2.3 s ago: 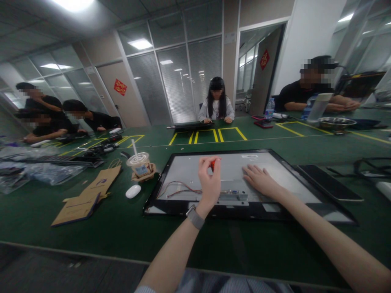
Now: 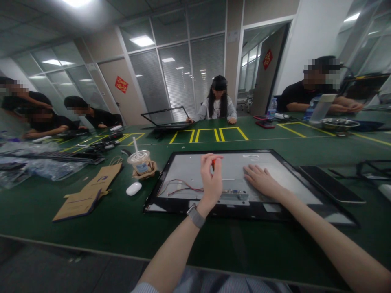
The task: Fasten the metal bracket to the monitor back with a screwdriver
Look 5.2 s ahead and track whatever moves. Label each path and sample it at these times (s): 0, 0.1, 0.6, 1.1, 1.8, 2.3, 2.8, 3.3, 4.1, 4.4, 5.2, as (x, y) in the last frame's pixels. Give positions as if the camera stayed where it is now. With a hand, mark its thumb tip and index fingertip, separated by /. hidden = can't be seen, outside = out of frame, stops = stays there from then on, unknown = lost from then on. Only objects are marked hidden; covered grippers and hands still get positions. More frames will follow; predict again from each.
orange-handled screwdriver: (214, 165) (219, 167) (216, 167) (218, 167) (221, 165) (217, 164) (218, 164) (221, 165) stops
left hand: (217, 159)/(223, 160) (214, 160)/(224, 160) (222, 161)/(225, 162) (223, 161)/(225, 159) (217, 160)/(225, 157) (221, 160)/(226, 156) (221, 161)/(227, 156) (225, 162)/(231, 158) stops

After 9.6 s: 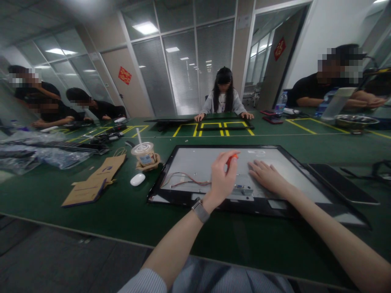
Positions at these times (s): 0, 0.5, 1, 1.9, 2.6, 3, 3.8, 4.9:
left hand: (234, 158)/(240, 153) (233, 157)/(239, 153) (233, 158)/(240, 153) (233, 157)/(239, 153) (233, 158)/(240, 153) (233, 158)/(239, 153) (234, 159)/(240, 154) (223, 154)/(232, 155)

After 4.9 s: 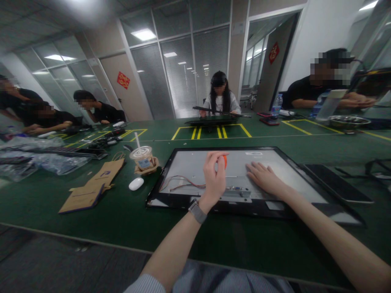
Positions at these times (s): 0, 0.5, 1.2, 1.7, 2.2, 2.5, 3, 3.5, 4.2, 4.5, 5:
orange-handled screwdriver: (225, 163) (217, 163) (217, 162) (217, 161) (221, 163) (217, 162) (216, 161) (218, 162) (215, 160) (216, 161) (219, 164)
left hand: (221, 157)/(229, 157) (224, 156)/(221, 160) (223, 154)/(226, 157) (223, 154)/(226, 157) (217, 153)/(224, 156) (224, 155)/(225, 159) (224, 154)/(224, 159) (223, 155)/(225, 159) (219, 154)/(223, 156) stops

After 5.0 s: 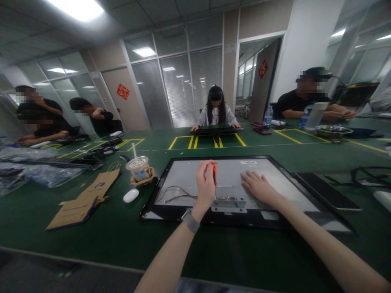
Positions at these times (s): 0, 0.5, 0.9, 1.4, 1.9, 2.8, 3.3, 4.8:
left hand: (209, 164)/(217, 166) (216, 165)/(218, 166) (217, 165)/(218, 161) (214, 164)/(217, 159) (212, 165)/(221, 162) (219, 167)/(221, 167) (221, 167)/(226, 166) (211, 166)/(221, 167)

